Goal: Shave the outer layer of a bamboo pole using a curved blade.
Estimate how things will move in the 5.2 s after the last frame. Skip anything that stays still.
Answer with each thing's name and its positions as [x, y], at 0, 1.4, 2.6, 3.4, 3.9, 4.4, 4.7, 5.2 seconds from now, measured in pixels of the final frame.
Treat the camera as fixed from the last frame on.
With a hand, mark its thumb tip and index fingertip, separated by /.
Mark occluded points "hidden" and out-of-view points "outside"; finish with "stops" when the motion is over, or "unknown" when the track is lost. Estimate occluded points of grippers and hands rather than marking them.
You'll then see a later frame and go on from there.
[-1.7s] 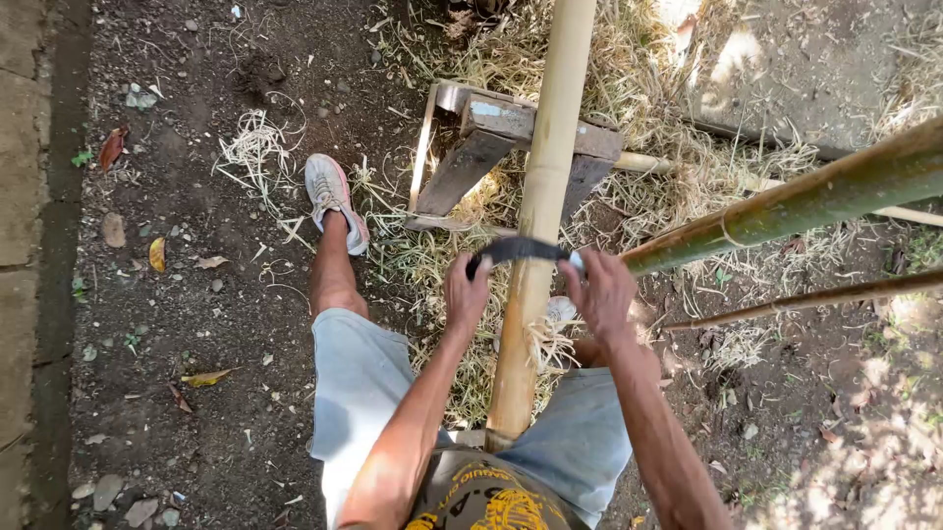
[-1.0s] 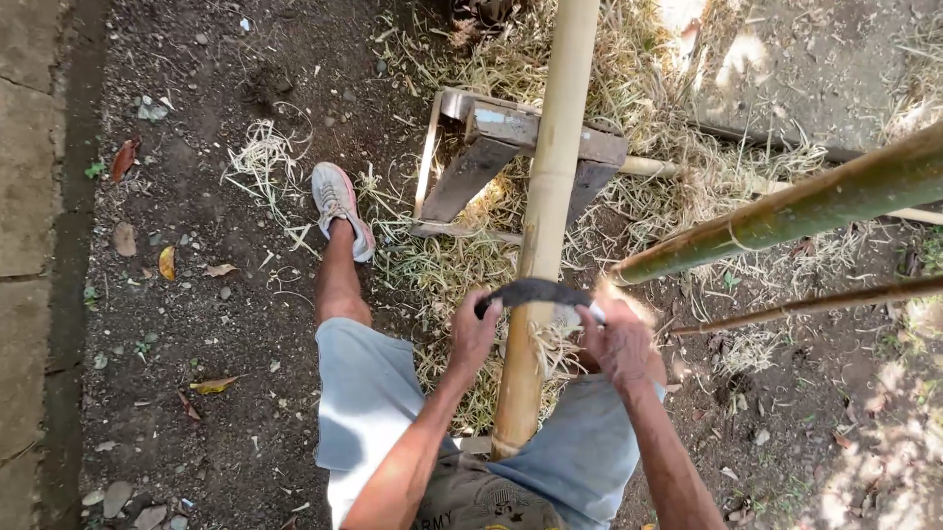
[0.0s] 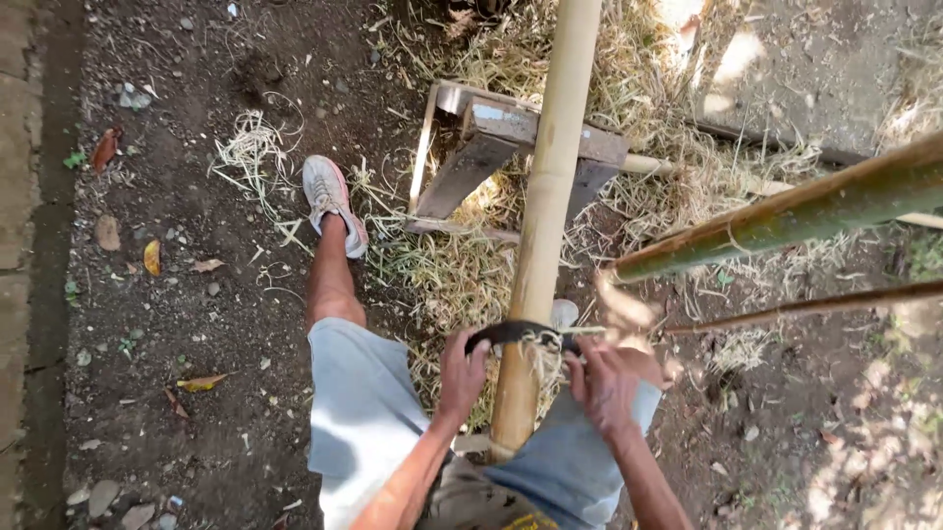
curved sickle blade: [525, 331] [539, 303] [532, 286] [550, 141] [532, 229] [532, 204] [542, 137] [516, 268]
pale shaved bamboo pole: [544, 218] [544, 218] [565, 174] [557, 175] stops
left hand: [484, 331]/[479, 325] [500, 309]/[495, 312] [545, 239]/[522, 219] [508, 156]/[498, 138] [499, 238]/[491, 223] [489, 230]/[489, 234] [495, 160]/[498, 151] [472, 279]/[466, 261]
right hand: [570, 354]/[580, 337] [583, 331]/[588, 311] [560, 307]/[565, 289] [587, 157]/[593, 142] [568, 249]/[575, 236] [569, 216]/[584, 201] [575, 149]/[585, 142] [549, 284]/[563, 270]

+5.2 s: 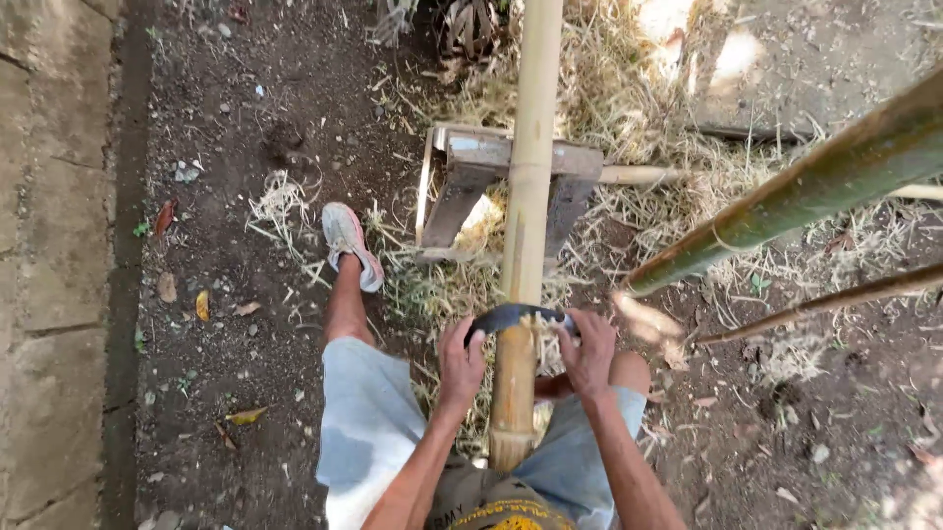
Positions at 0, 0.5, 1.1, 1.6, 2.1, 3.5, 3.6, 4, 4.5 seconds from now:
curved sickle blade: [519, 314] [537, 211] [527, 271] [521, 278] [531, 199] [537, 226] [536, 261] [522, 318] [538, 198]
left hand: [478, 327]/[472, 310] [497, 230]/[498, 224] [485, 286]/[480, 272] [481, 301]/[480, 293] [492, 217]/[489, 209] [501, 240]/[499, 240] [497, 274]/[494, 273] [483, 334]/[480, 321] [500, 218]/[497, 217]
right hand: [552, 327]/[565, 312] [568, 224]/[577, 216] [558, 283]/[573, 276] [555, 283]/[568, 272] [567, 209]/[578, 219] [580, 242]/[592, 256] [576, 273]/[590, 278] [569, 339]/[575, 324] [598, 210]/[590, 203]

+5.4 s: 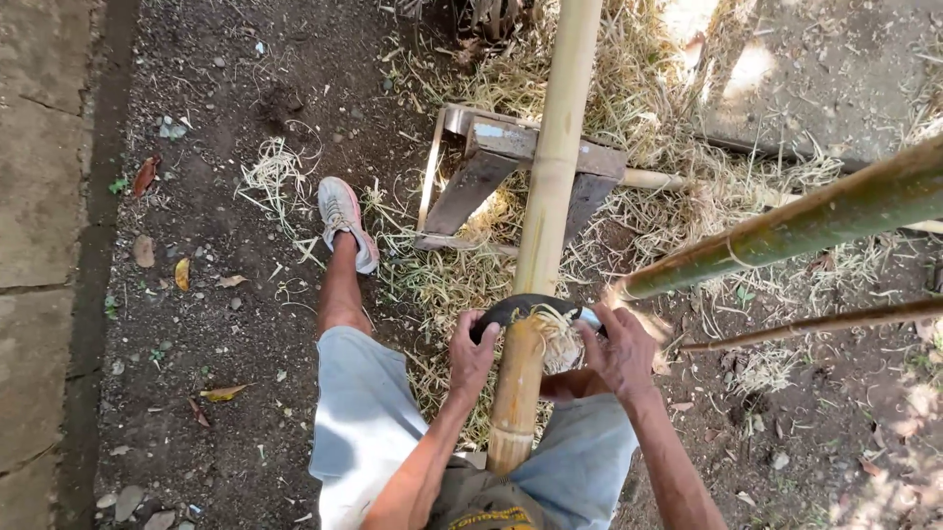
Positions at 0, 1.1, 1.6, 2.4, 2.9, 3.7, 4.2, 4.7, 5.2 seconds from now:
curved sickle blade: [533, 305] [534, 317] [547, 185] [536, 303] [548, 185] [524, 324] [545, 256] [525, 314] [608, 255]
left hand: [497, 326]/[488, 326] [493, 334]/[488, 337] [504, 211]/[496, 217] [491, 323]/[480, 330] [507, 207]/[503, 212] [486, 339]/[476, 333] [501, 267]/[495, 256] [475, 331]/[465, 310] [568, 329]/[580, 292]
right hand: [579, 323]/[593, 309] [577, 336]/[592, 321] [586, 200]/[596, 195] [579, 312]/[589, 297] [588, 201]/[596, 187] [572, 341]/[580, 321] [582, 285]/[591, 273] [562, 341]/[573, 324] [619, 324]/[611, 332]

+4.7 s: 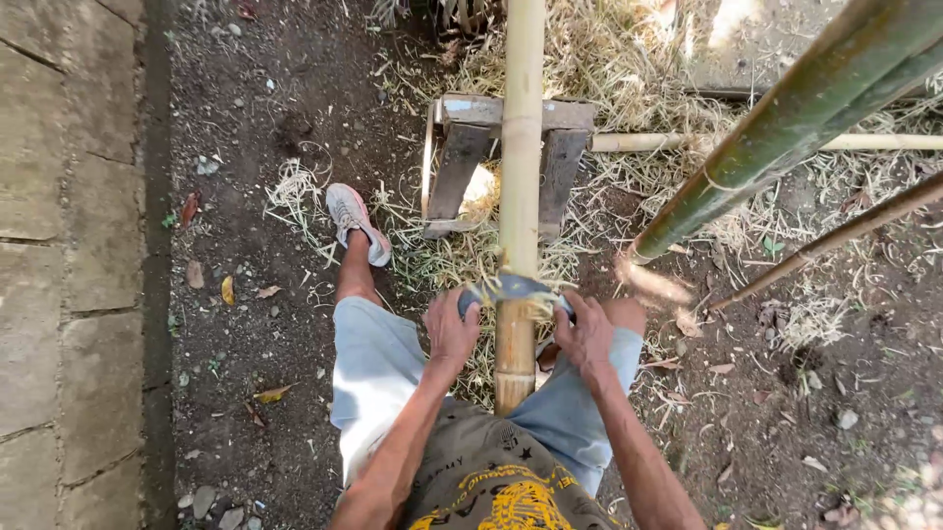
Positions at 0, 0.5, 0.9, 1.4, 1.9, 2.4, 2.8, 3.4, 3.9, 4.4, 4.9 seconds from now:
curved sickle blade: [520, 287] [593, 222] [600, 217] [551, 263] [522, 238] [516, 228] [515, 231] [565, 215] [517, 246] [511, 248] [506, 365]
pale shaved bamboo pole: [520, 199] [520, 199] [520, 199] [520, 214] [509, 230] [502, 252] [499, 303] [489, 349] [471, 389] stops
left hand: [476, 309]/[464, 291] [569, 300]/[575, 264] [566, 363]/[572, 337] [505, 356]/[492, 332] [531, 389]/[507, 365] [534, 383]/[513, 372] [535, 382]/[503, 365] [534, 391]/[501, 368] [492, 334]/[456, 305] [467, 268]/[468, 261] [464, 382]/[456, 379]
right hand: [559, 308]/[568, 291] [613, 286]/[610, 297] [610, 278]/[596, 289] [525, 298]/[533, 305] [517, 298]/[526, 304] [515, 293]/[529, 300] [513, 291]/[532, 304] [548, 295]/[556, 298] [559, 277]/[576, 289] [549, 259]/[562, 251] [545, 379]/[556, 370]

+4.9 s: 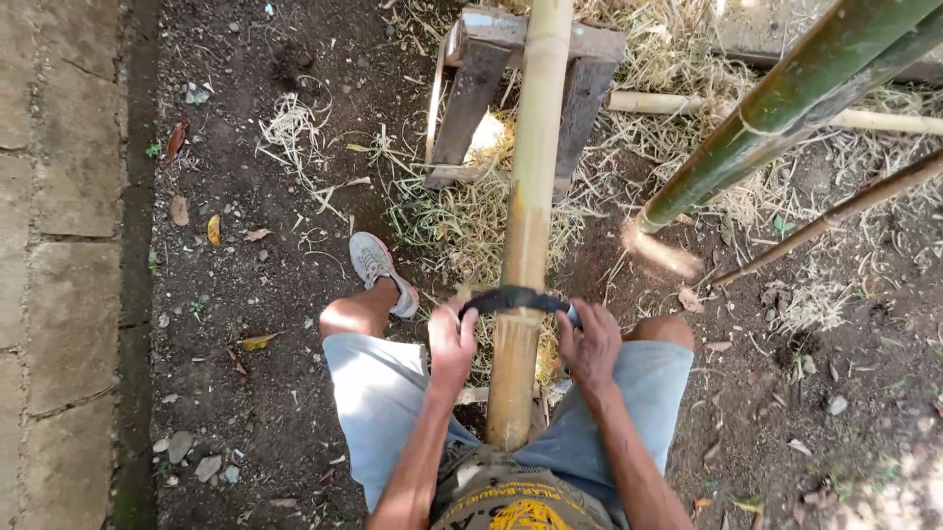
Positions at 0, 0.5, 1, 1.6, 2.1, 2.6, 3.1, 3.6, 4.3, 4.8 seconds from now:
curved sickle blade: [519, 297] [530, 185] [525, 238] [530, 212] [538, 210] [529, 296] [541, 246] [538, 175] [530, 273] [535, 162]
left hand: [472, 314]/[463, 312] [490, 201]/[482, 197] [483, 253]/[471, 242] [494, 226]/[486, 223] [498, 228]/[483, 205] [493, 311]/[479, 297] [504, 258]/[492, 246] [501, 195]/[493, 197] [493, 288]/[486, 293] [499, 184]/[489, 177]
right hand: [561, 312]/[573, 303] [571, 199]/[582, 210] [565, 249]/[575, 242] [570, 224]/[572, 237] [575, 231]/[583, 225] [568, 309]/[577, 296] [584, 269]/[590, 253] [574, 186]/[589, 181] [578, 288]/[584, 274] [571, 168]/[581, 161]

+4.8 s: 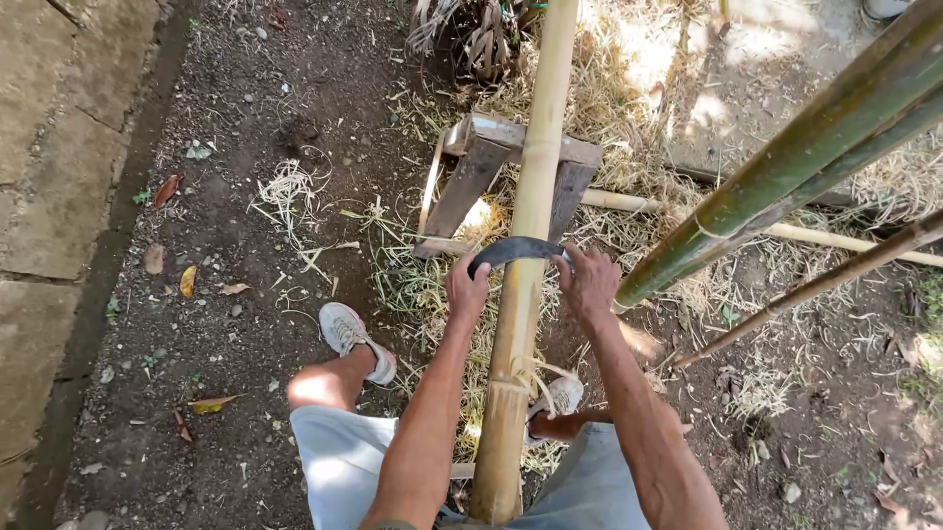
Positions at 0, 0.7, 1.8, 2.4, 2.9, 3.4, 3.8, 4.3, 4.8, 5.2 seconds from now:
curved sickle blade: [522, 247] [505, 368] [515, 287] [512, 347] [519, 247] [521, 237] [514, 302] [510, 351] [527, 257] [518, 316]
left hand: [487, 265]/[477, 257] [470, 381]/[466, 373] [481, 301]/[479, 302] [474, 365]/[469, 363] [485, 266]/[477, 261] [486, 261]/[480, 264] [478, 322]/[469, 324] [474, 366]/[463, 372] [494, 267]/[487, 265] [478, 330]/[471, 323]
right hand: [556, 256]/[564, 249] [549, 387]/[558, 371] [556, 305]/[564, 298] [550, 356]/[558, 343] [557, 257]/[569, 255] [558, 253]/[572, 250] [553, 320]/[570, 310] [549, 370]/[560, 355] [555, 269]/[562, 272] [545, 328]/[553, 323]

